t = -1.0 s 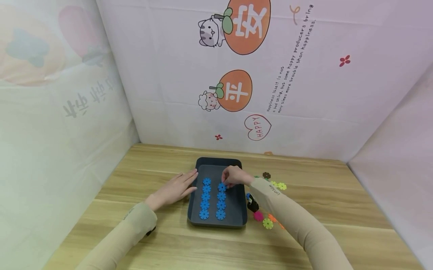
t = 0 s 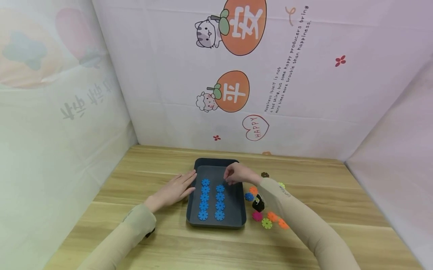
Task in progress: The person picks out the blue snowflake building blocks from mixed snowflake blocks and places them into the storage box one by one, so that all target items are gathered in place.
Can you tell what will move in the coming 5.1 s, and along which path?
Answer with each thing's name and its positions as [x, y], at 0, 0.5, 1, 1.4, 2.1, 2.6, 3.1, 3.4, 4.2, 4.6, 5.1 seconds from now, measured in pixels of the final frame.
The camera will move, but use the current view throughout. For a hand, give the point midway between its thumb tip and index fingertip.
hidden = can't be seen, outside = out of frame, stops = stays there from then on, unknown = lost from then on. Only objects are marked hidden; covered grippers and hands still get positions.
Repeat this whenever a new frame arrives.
blue snowflake block: [249, 197] [249, 197] [249, 197] [249, 197] [248, 197] [249, 198] [251, 197] [250, 191] [227, 174] [222, 178] [220, 179]
right hand: [231, 180] [246, 179] [255, 190] [257, 196] [254, 199] [255, 199] [257, 195] [257, 188] [234, 171] [228, 174] [227, 175]

